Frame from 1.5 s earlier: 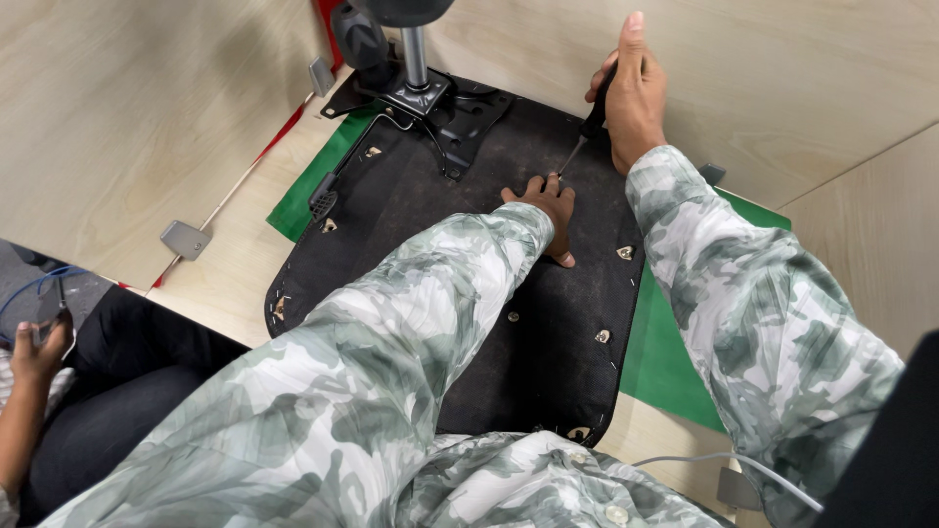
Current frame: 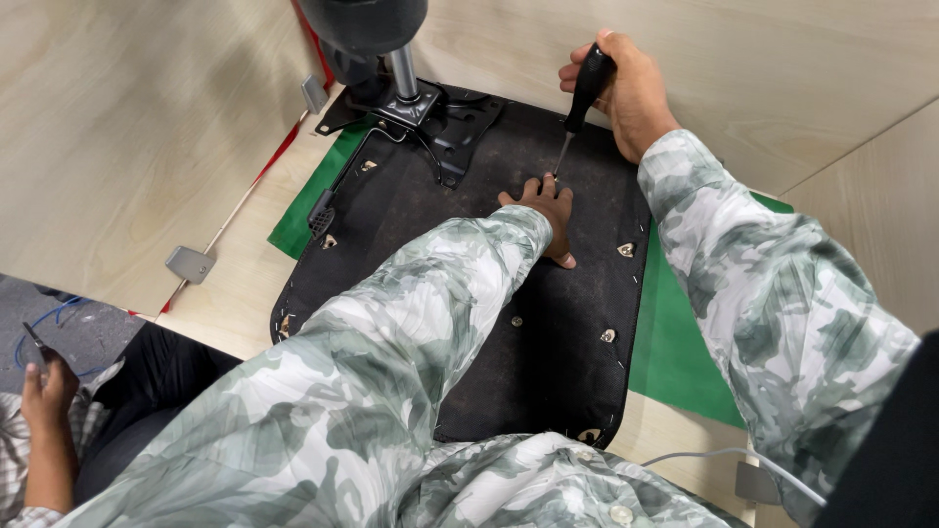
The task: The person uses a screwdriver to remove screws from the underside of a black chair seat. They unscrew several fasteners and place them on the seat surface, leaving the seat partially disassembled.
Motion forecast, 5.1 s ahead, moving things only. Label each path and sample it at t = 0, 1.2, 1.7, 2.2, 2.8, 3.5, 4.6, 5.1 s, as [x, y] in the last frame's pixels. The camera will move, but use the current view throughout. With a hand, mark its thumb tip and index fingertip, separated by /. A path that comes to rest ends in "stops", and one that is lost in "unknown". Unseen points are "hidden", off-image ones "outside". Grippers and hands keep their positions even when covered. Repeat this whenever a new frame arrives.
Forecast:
black-handled screwdriver: [578, 111] [580, 109] [584, 123] [584, 109] [576, 121] [581, 115] [588, 110] [601, 110]
right hand: [609, 32]/[579, 58] [609, 35]/[581, 56] [594, 55]/[591, 71] [624, 24]/[589, 59] [587, 51]/[594, 67] [617, 37]/[583, 61] [629, 29]/[598, 49] [620, 42]/[636, 66]

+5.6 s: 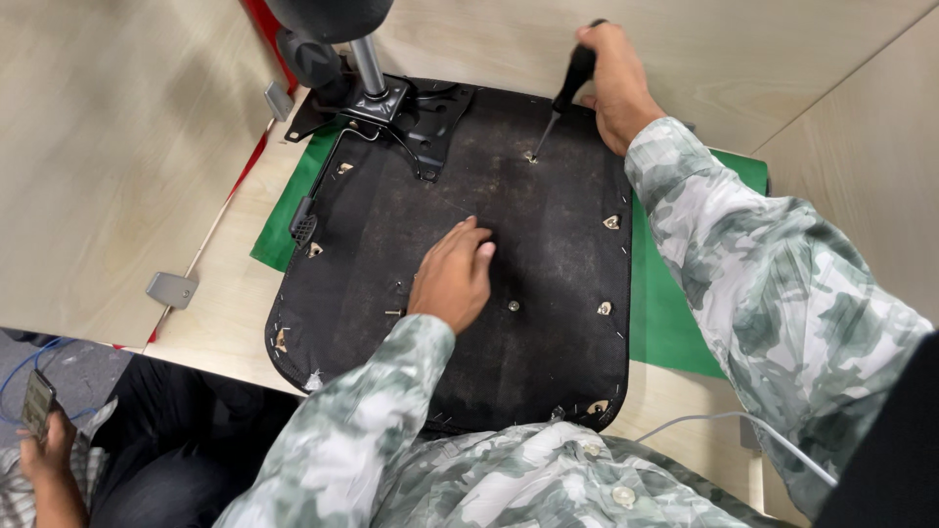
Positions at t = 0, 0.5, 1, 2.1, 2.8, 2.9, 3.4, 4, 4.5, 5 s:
black-handled screwdriver: [568, 91] [616, 183] [571, 290] [578, 325] [679, 360] [683, 362] [684, 370] [666, 419] [650, 415] [652, 393]
silver screw: hidden [468, 286] [468, 286] [496, 294] [589, 387] [591, 387] [609, 395] [594, 448] [579, 428] [585, 409]
silver screw: [531, 157] [527, 180] stops
left hand: [487, 246]/[484, 231] [451, 296]/[441, 263] [409, 292]/[409, 278] [487, 303]/[483, 297] [573, 379]/[586, 371] [570, 384]/[590, 365] [592, 390]/[606, 391] [590, 443]/[583, 434] [577, 427]/[572, 417] [582, 412]/[583, 405]
right hand: [586, 25]/[581, 30] [665, 132]/[649, 150] [601, 248]/[588, 266] [606, 284]/[597, 296] [700, 322]/[704, 324] [703, 325]/[709, 325] [693, 335]/[702, 332] [667, 382]/[681, 377] [655, 389]/[663, 370] [656, 376]/[667, 355]

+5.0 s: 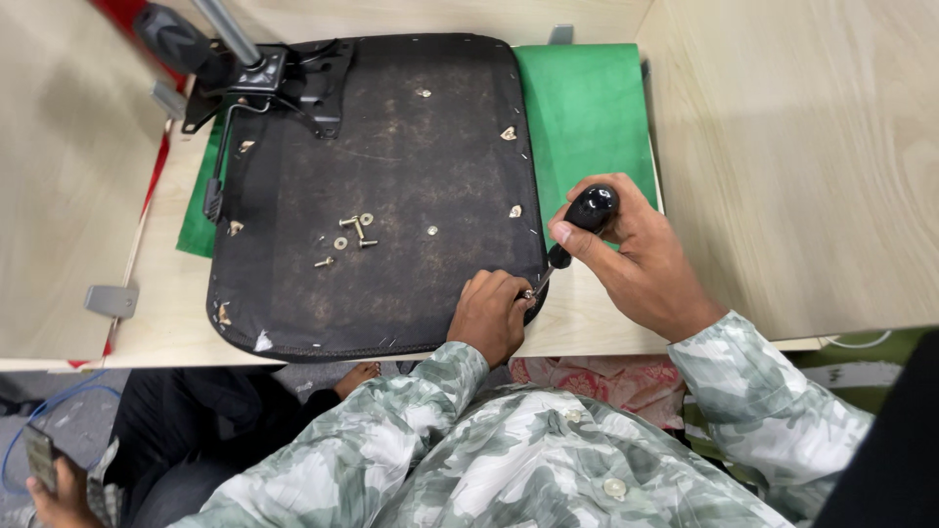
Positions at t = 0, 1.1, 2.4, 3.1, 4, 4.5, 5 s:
black-handled screwdriver: [565, 246] [566, 252] [543, 265] [548, 262] [555, 269] [533, 271] [547, 271]
left hand: [529, 300]/[528, 294] [546, 302]/[527, 292] [541, 301]/[537, 292] [539, 302]/[537, 293] [540, 302]/[536, 292] [545, 304]/[529, 297] [546, 309]/[531, 293]
right hand: [563, 228]/[572, 207] [561, 229]/[577, 206] [550, 238]/[525, 241] [548, 214]/[524, 235] [538, 233]/[518, 245] [522, 255]/[517, 250] [528, 228]/[517, 252]

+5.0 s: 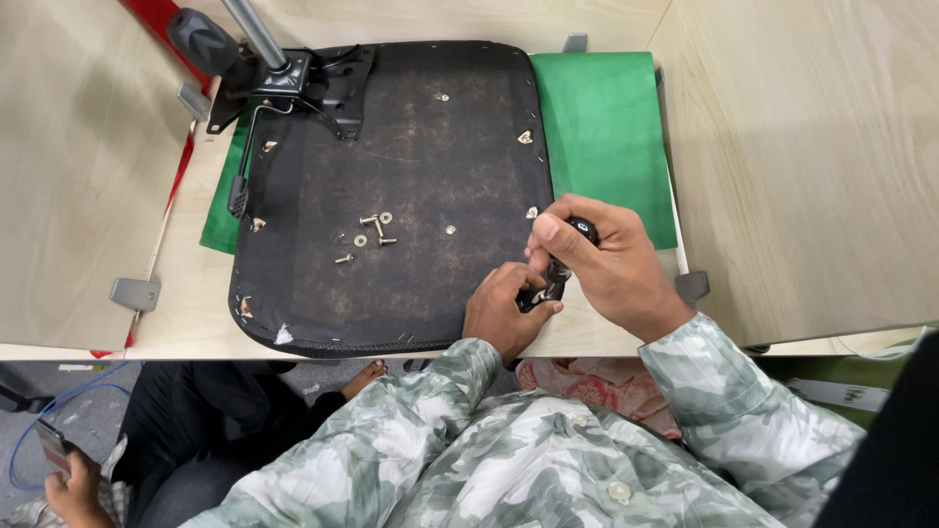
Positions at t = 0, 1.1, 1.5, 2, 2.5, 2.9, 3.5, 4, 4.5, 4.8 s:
right hand: [542, 221]/[531, 245] [566, 215]/[531, 233] [547, 237]/[542, 235] [544, 231]/[532, 248] [550, 241]/[542, 238] [538, 244]/[536, 256] [543, 248]/[535, 242] [535, 239]/[525, 254] [539, 245]/[529, 235] [523, 270]/[524, 241]

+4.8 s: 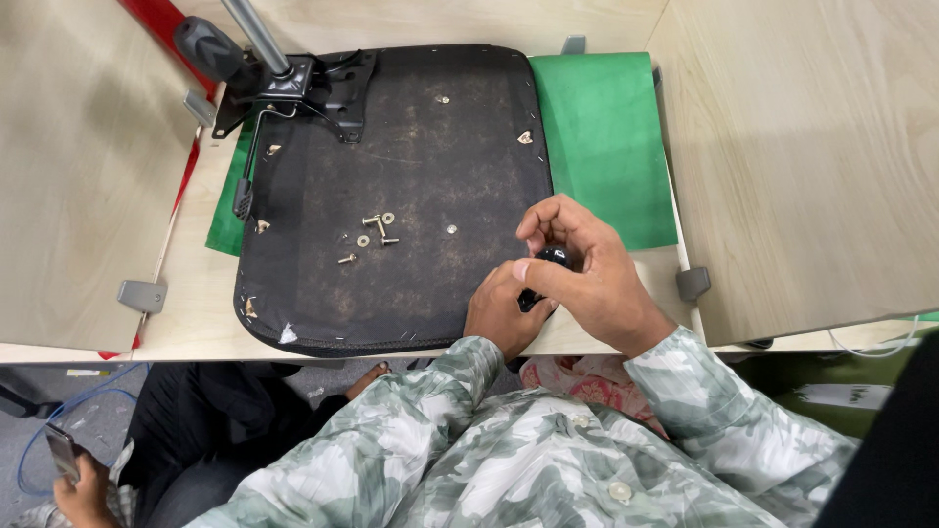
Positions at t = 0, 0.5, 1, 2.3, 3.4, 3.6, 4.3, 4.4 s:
black-handled screwdriver: [552, 270] [553, 247] [560, 262] [568, 233] [564, 247] [563, 252] [547, 266] [555, 260]
right hand: [522, 269]/[523, 241] [572, 204]/[529, 217] [529, 245]/[535, 236] [554, 205]/[528, 202] [545, 217]/[536, 230] [534, 209]/[537, 237] [528, 246]/[534, 235] [527, 242]/[526, 232]

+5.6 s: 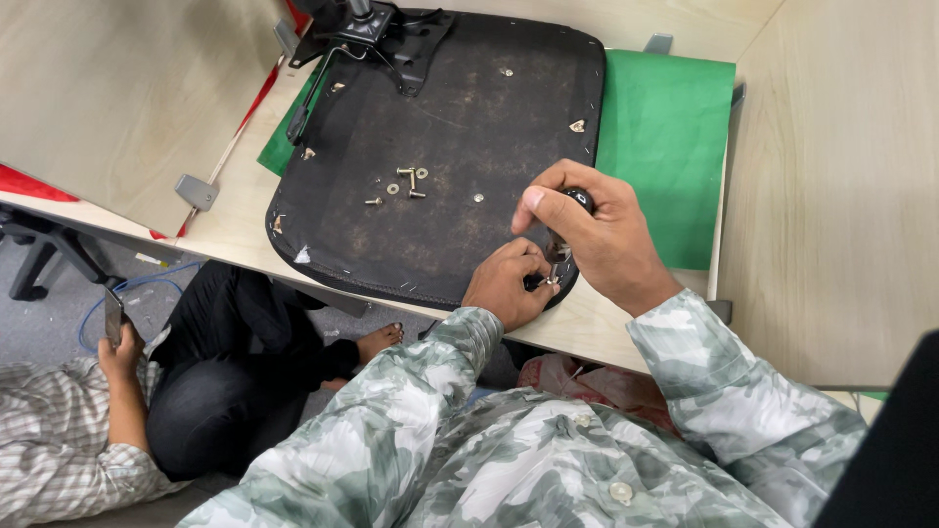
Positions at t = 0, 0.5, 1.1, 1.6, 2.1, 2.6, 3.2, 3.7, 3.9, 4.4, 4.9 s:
black-handled screwdriver: [562, 238] [555, 224] [554, 235] [558, 227] [553, 246] [565, 232] [564, 224] [573, 219] [575, 218] [557, 223] [565, 225]
right hand: [540, 198]/[537, 215] [565, 180]/[538, 194] [535, 197]/[520, 215] [570, 173]/[534, 202] [532, 213]/[544, 209] [537, 182]/[541, 218] [567, 186]/[578, 190] [575, 165]/[562, 192] [600, 148]/[571, 189] [568, 178]/[561, 193] [563, 182]/[549, 193]

